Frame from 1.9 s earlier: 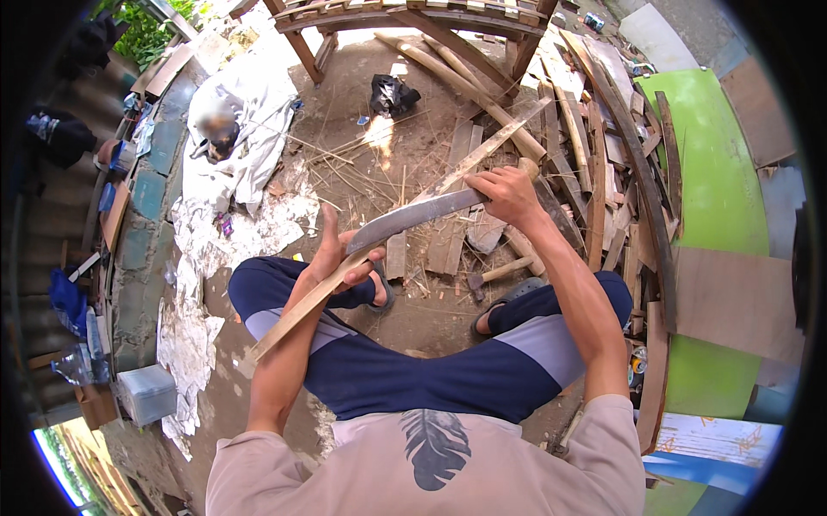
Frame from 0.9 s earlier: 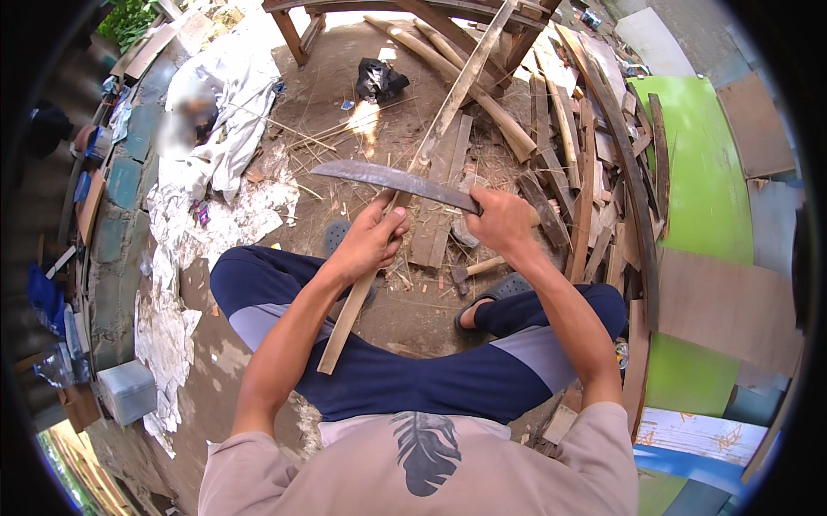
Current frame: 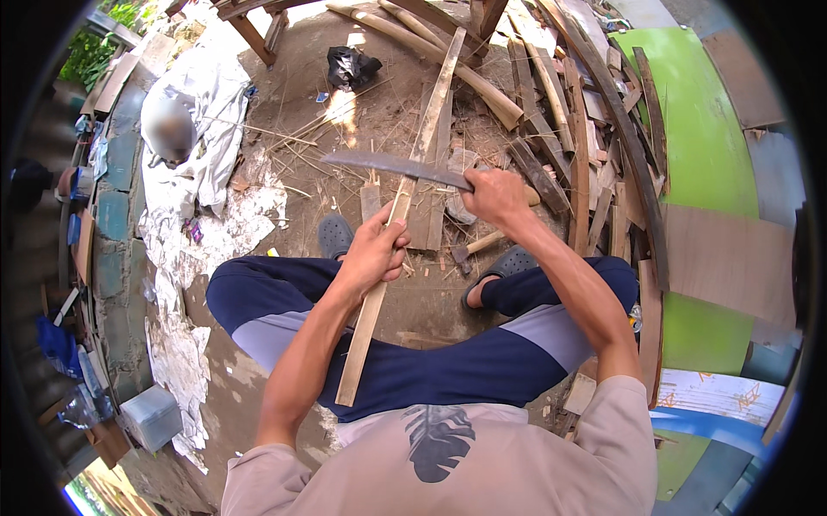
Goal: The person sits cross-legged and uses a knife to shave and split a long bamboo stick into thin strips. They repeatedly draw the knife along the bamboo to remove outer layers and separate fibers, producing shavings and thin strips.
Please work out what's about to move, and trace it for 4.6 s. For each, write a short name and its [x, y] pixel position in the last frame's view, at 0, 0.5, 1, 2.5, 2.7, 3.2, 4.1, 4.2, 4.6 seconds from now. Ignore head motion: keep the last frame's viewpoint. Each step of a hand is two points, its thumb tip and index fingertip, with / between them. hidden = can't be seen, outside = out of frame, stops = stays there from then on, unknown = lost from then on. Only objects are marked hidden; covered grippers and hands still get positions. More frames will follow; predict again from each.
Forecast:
machete knife with wooden handle: [433, 174] [434, 179] [439, 166] [482, 127] [466, 143] [513, 120] [488, 103] [488, 101] [438, 174]
left hand: [404, 222]/[404, 201] [408, 221]/[404, 197] [408, 219]/[408, 198] [380, 251]/[384, 224] [380, 259]/[385, 230] [370, 286]/[382, 265] [396, 192]/[413, 211] [400, 187]/[415, 207] [400, 202]/[406, 219]
right hand: [463, 190]/[468, 190] [465, 192]/[470, 192] [470, 184]/[475, 185] [510, 150]/[516, 150] [501, 155]/[508, 152] [527, 144]/[537, 144] [514, 130]/[523, 128] [515, 130]/[523, 128] [481, 176]/[486, 173]

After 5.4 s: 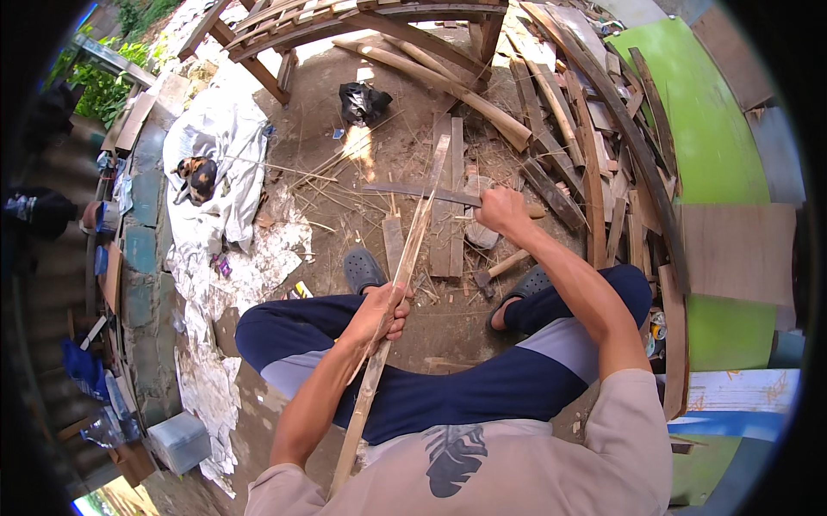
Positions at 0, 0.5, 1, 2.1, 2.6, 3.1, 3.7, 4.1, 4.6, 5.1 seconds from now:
long flat bamboo strip: [392, 307] [396, 315] [384, 318] [395, 271] [403, 276] [403, 278] [403, 285] stops
machete knife with wooden handle: [455, 197] [466, 192] [454, 197] [429, 227] [439, 219] [444, 211] [472, 180] [471, 181] [456, 191] [452, 189]
left hand: [406, 277]/[412, 293] [408, 294]/[414, 311] [393, 309]/[399, 324] [403, 253]/[412, 266] [413, 260]/[421, 268] [413, 262]/[421, 272] [411, 275]/[419, 286] [409, 281]/[417, 292] stops
right hand: [475, 218]/[482, 215] [486, 208]/[493, 205] [483, 205]/[488, 204] [461, 235]/[467, 229] [467, 230]/[473, 224] [474, 232]/[478, 227] [491, 209]/[495, 206] [496, 202]/[501, 200] [490, 204]/[493, 199] [492, 194]/[495, 188]

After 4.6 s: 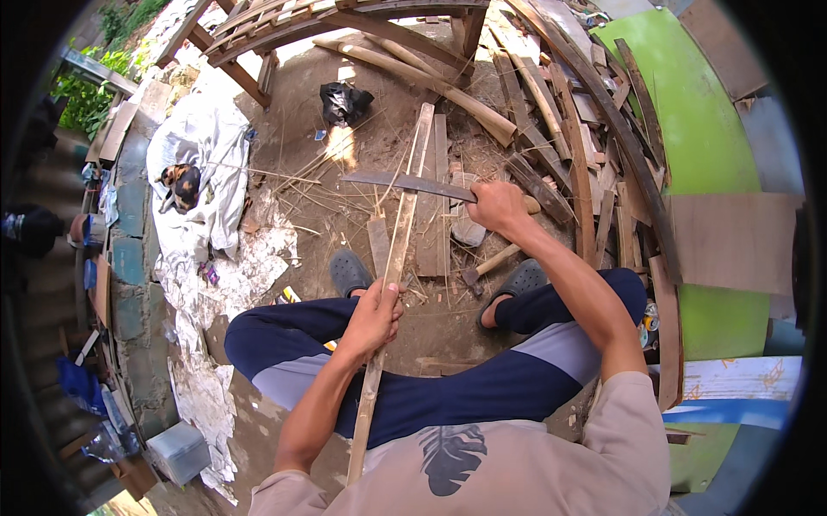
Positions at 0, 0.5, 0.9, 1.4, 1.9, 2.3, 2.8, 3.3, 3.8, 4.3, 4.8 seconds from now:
long flat bamboo strip: [388, 292] [386, 290] [374, 289] [252, 246] [241, 261] [229, 229] [248, 238] [273, 264] [287, 258] [276, 263] [268, 262]
machete knife with wooden handle: [442, 190] [438, 188] [517, 155] [459, 161] [382, 220] [386, 209] [375, 216] [446, 235] [392, 275] [411, 270] [388, 273]
left hand: [396, 286]/[405, 296] [392, 285]/[402, 297] [378, 279]/[390, 290] [309, 215]/[288, 229] [358, 254]/[335, 248] [223, 290]/[192, 284] [235, 232]/[266, 247] [262, 254]/[299, 258] [255, 236]/[292, 255] [250, 237]/[285, 264] [247, 236]/[278, 263]
right hand: [477, 202]/[480, 196] [479, 191]/[482, 186] [515, 165]/[522, 180] [446, 169]/[454, 171] [384, 250]/[388, 245] [382, 243]/[388, 240] [379, 243]/[385, 246] [436, 264]/[441, 263] [399, 291]/[406, 294] [415, 284]/[418, 287] [408, 290]/[413, 290]

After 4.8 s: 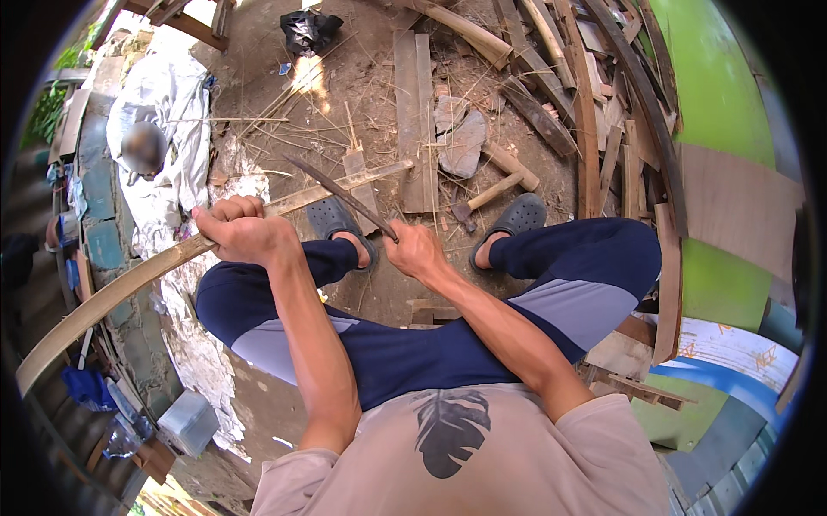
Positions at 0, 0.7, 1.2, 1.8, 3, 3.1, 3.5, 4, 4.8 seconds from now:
long flat bamboo strip: [220, 235] [205, 229] [204, 230] [211, 220] [192, 246] [189, 259] [170, 287] [178, 269] [204, 320]
machete knife with wooden handle: [368, 214] [381, 203] [377, 203] [436, 212] [436, 195] [430, 200] [431, 182] [419, 191] [322, 274]
left hand: [192, 211]/[231, 234] [191, 202]/[231, 221] [190, 204]/[221, 227] [193, 194]/[224, 218] [166, 292]/[192, 182] [157, 310]/[177, 202] [131, 336]/[174, 268] [157, 332]/[181, 217] [176, 394]/[209, 310]
right hand: [392, 232]/[397, 231] [399, 227]/[409, 226] [406, 224]/[413, 222] [434, 222]/[442, 225] [428, 209]/[442, 223] [425, 220]/[438, 227] [426, 207]/[436, 213] [411, 209]/[422, 208] [365, 311]/[377, 296]

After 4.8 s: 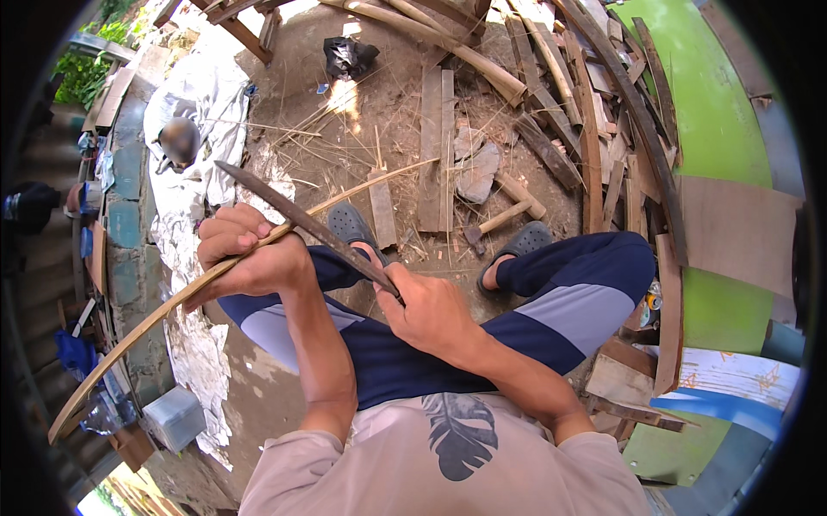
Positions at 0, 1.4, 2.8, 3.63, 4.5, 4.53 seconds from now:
long flat bamboo strip: [239, 255] [217, 252] [234, 224] [222, 217] [224, 239] [224, 240]
machete knife with wooden handle: [346, 253] [337, 250] [472, 212] [504, 182] [363, 227] [363, 228]
left hand: [189, 320]/[245, 249] [173, 301]/[224, 244] [158, 291]/[215, 233] [147, 274]/[197, 214] [146, 301]/[200, 250] [146, 299]/[200, 249]
right hand: [382, 291]/[394, 280] [380, 280]/[396, 270] [466, 222]/[471, 222] [502, 197]/[519, 212] [394, 242]/[407, 240] [395, 240]/[408, 238]

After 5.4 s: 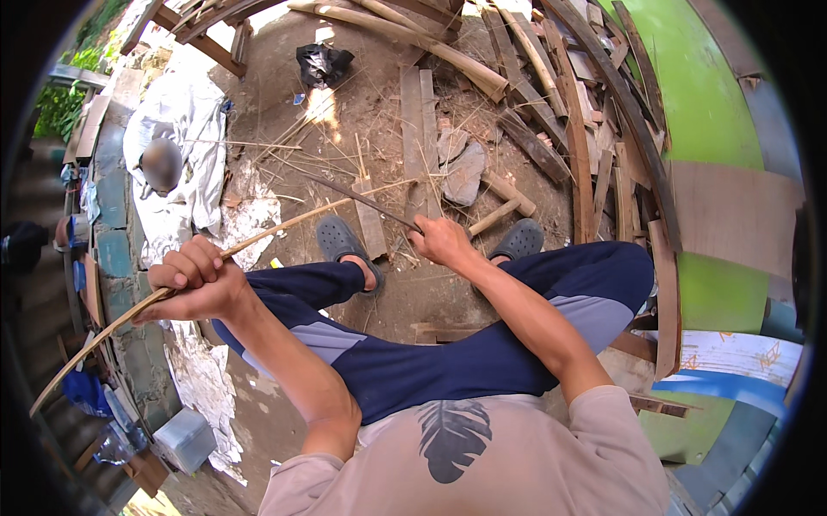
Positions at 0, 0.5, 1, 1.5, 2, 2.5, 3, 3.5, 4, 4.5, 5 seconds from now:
long flat bamboo strip: [207, 266] [207, 255] [209, 250] [209, 253] [208, 251] [208, 252] [207, 256] [195, 271] [170, 310] [222, 271] [248, 286]
machete knife with wooden handle: [392, 215] [444, 213] [415, 206] [429, 210] [445, 210] [449, 218] [435, 217] [406, 199] [442, 183] [411, 196] [350, 234]
left hand: [134, 330]/[179, 279] [131, 320]/[178, 273] [127, 324]/[172, 272] [127, 324]/[171, 275] [126, 323]/[173, 276] [125, 320]/[171, 273] [128, 323]/[172, 275] [144, 338]/[180, 253] [106, 357]/[171, 306] [178, 315]/[244, 259] [198, 356]/[258, 288]
right hand: [419, 229]/[429, 232] [443, 227]/[455, 232] [424, 221]/[431, 222] [432, 219]/[439, 222] [446, 220]/[454, 221] [451, 226]/[458, 231] [445, 227]/[453, 231] [402, 211]/[420, 219] [437, 201]/[450, 214] [415, 223]/[432, 233] [391, 267]/[403, 260]

